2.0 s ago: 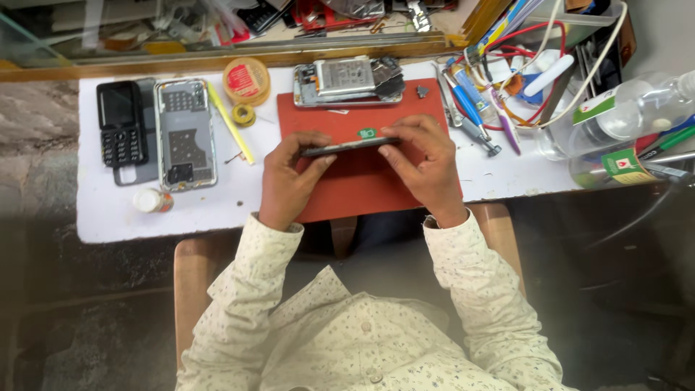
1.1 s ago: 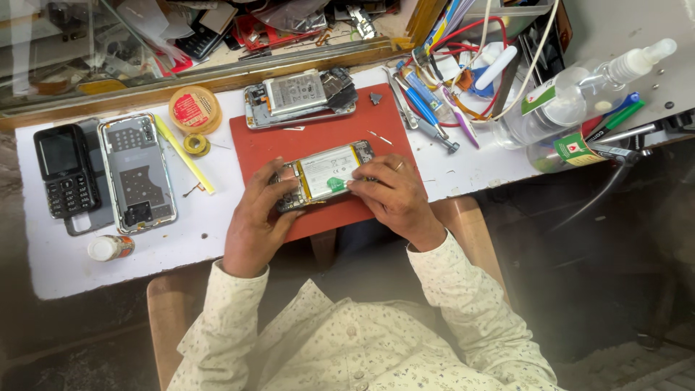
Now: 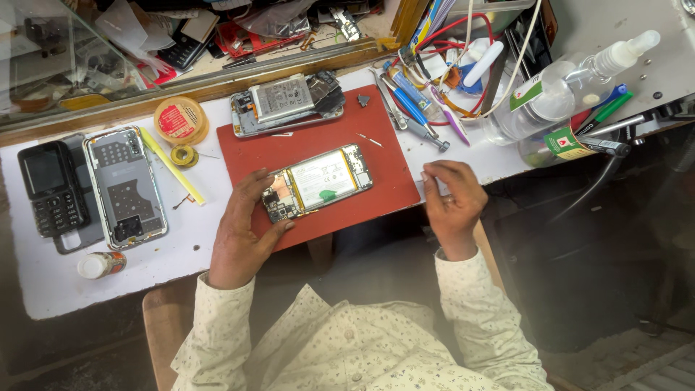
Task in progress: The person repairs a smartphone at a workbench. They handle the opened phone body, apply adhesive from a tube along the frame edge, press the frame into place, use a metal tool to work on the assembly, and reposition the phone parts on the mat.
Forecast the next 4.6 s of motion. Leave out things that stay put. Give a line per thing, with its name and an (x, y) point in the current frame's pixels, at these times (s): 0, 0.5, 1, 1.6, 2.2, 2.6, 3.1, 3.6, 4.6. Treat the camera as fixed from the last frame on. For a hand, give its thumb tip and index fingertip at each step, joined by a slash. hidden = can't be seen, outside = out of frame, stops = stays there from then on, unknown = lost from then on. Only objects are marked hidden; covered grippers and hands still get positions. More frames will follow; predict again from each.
blue and white adhesive tube: hidden hidden hidden hidden (506, 44) (417, 177) (359, 253) (361, 252) (351, 271)
left hand: (291, 226)/(271, 179) (292, 225)/(271, 179) (293, 223)/(273, 179) (300, 224)/(280, 180) (304, 228)/(283, 181) (290, 220)/(274, 200) (321, 263)/(320, 255) (326, 274)/(322, 262) (310, 267)/(314, 283)
right hand: (426, 172)/(429, 164) (462, 75)/(457, 69) (451, 55)/(477, 30) (454, 62)/(473, 43) (525, 45)/(535, 13) (465, 188)/(454, 189) (414, 269)/(391, 225) (390, 246)/(366, 224) (400, 269)/(357, 254)

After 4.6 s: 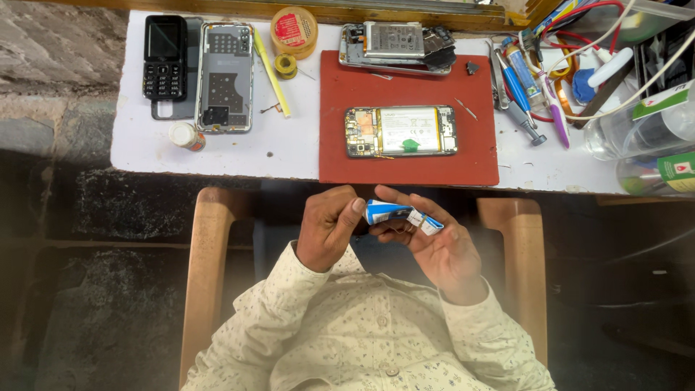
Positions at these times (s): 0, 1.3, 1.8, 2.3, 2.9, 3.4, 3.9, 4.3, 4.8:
opened smartphone body with white battery and green tab: (401, 131) (401, 131) (401, 131) (402, 131) (410, 115) (412, 104) (413, 101) (420, 111) (420, 113)
blue and white adhesive tube: (400, 215) (470, 179) (467, 171) (467, 176) (465, 163) (464, 114) (462, 108) (442, 144) (452, 146)
left hand: (361, 198)/(356, 219) (137, 142)/(128, 130) (342, 175)/(329, 131) (366, 164)/(359, 101) (373, 132)/(364, 107) (376, 116)/(367, 89) (379, 116)/(379, 96) (377, 128)/(382, 111) (378, 134)/(384, 117)
right hand: (451, 226)/(413, 197) (474, 194)/(478, 175) (469, 180)/(479, 168) (467, 185)/(477, 175) (464, 175)/(479, 159) (464, 124)/(478, 107) (463, 119)/(477, 103) (442, 157)/(455, 134) (447, 155)/(465, 136)

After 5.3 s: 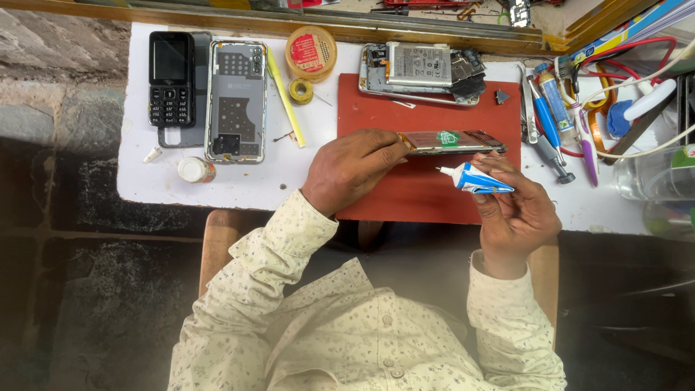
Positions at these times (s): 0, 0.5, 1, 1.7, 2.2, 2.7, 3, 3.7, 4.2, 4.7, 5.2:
blue and white adhesive tube: (481, 180) (484, 179) (472, 176) (465, 172) (465, 172) (465, 171) (469, 173) (467, 174) (441, 172) (462, 173) (454, 169)
right hand: (474, 188)/(497, 173) (480, 185)/(499, 171) (469, 182)/(488, 168) (464, 176)/(479, 164) (465, 173)/(480, 164) (462, 172)/(479, 162) (467, 174)/(483, 164) (466, 175)/(481, 163) (441, 175)/(454, 162) (461, 176)/(477, 164) (453, 174)/(469, 161)

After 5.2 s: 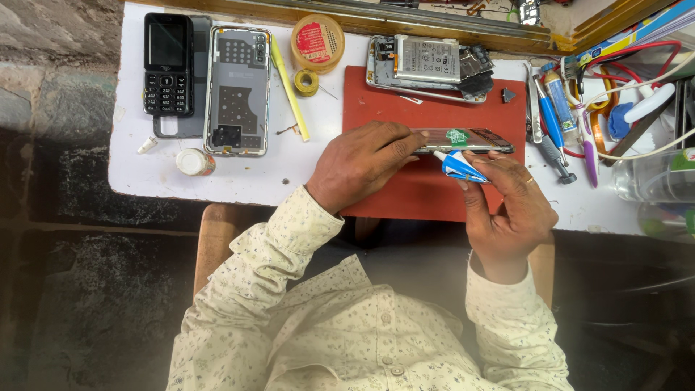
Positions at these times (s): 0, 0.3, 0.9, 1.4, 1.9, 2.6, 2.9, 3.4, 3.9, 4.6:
opened smartphone body with white battery and green tab: (452, 140) (450, 142) (436, 156) (427, 156) stops
blue and white adhesive tube: (462, 167) (530, 175) (453, 208) (360, 191) (96, 276) (178, 284) (351, 222) (393, 206) (385, 188) (374, 194)
small white tube cap: (147, 144) (147, 144) (147, 144) (147, 144) (231, 150) (350, 157) (402, 161) (428, 156) (448, 178) (440, 189)
left hand: (410, 157)/(425, 133) (407, 157)/(423, 134) (397, 185)/(413, 136) (313, 187)/(324, 155) (42, 286)/(46, 252) (137, 274)/(149, 246) (350, 197)/(362, 178) (399, 180)/(409, 167) (423, 197)/(401, 179) (415, 194)/(402, 176)
right hand: (460, 172)/(477, 159) (524, 183)/(550, 170) (469, 218)/(451, 186) (368, 216)/(368, 177) (150, 172)/(140, 152) (184, 188)/(158, 168) (403, 167)/(408, 143) (433, 161)/(436, 141) (453, 184)/(462, 163) (441, 193)/(449, 174)

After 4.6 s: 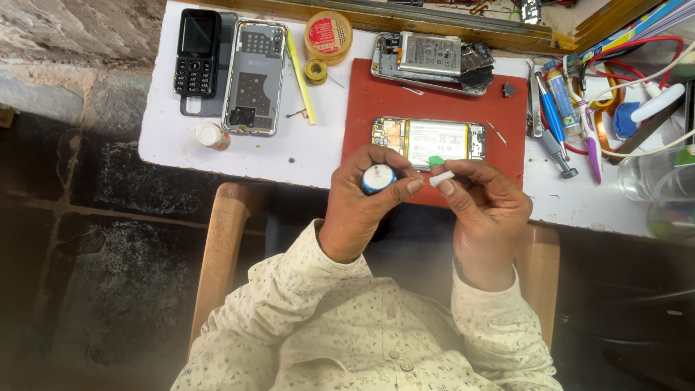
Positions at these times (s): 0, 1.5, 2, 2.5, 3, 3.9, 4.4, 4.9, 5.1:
blue and white adhesive tube: (378, 180) (381, 217) (381, 217) (381, 217) (381, 218) (376, 215) (377, 216) (118, 140) (140, 127)
small white tube cap: (441, 178) (426, 171) (427, 172) (428, 172) (423, 171) hidden hidden (77, 92) (108, 91)
left hand: (416, 181)/(405, 165) (400, 203)/(407, 183) (402, 203)/(410, 183) (403, 203)/(412, 184) (403, 203)/(409, 185) (406, 223)/(402, 168) (405, 232)/(406, 175) (100, 105)/(103, 102) (121, 94)/(128, 97)
right hand: (443, 183)/(451, 165) (429, 180)/(436, 159) (431, 180)/(438, 161) (434, 179)/(440, 160) (426, 175)/(429, 158) (393, 198)/(416, 197) (397, 207)/(417, 213) (452, 188)/(457, 184) (462, 172)/(474, 162)

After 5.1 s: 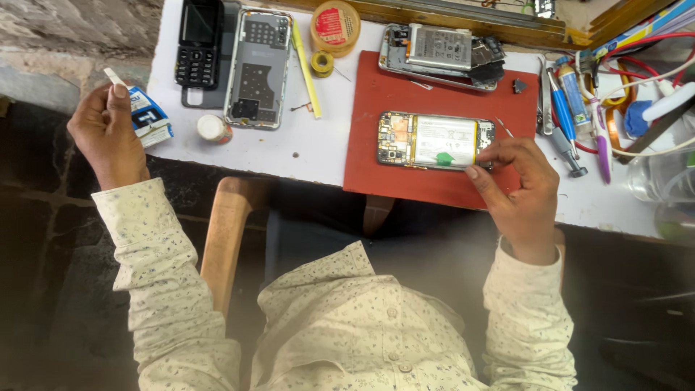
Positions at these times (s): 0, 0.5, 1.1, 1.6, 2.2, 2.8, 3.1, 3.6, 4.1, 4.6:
opened smartphone body with white battery and green tab: (437, 141) (435, 143) (443, 148) (451, 141) (451, 126) (449, 124) (447, 124) (447, 124) (446, 124) (446, 130)
blue and white adhesive tube: (146, 114) (168, 116) stops
small white tube cap: (113, 76) (151, 80) stops
left hand: (123, 82)/(130, 86) (92, 92)/(130, 73) (374, 202)/(368, 144) (409, 154)/(420, 127) (421, 135)/(420, 117) (425, 132)/(431, 113) (424, 132)/(430, 120) (422, 135)/(432, 120) (420, 134)/(426, 107) (414, 140)/(425, 128)
right hand: (470, 169)/(483, 159) (446, 178)/(455, 133) (459, 178)/(469, 113) (467, 167)/(467, 117) (457, 144)/(466, 130) (454, 130)/(459, 126) (455, 129)/(458, 126) (454, 128)/(455, 126) (459, 135)/(444, 125) (457, 143)/(444, 131)

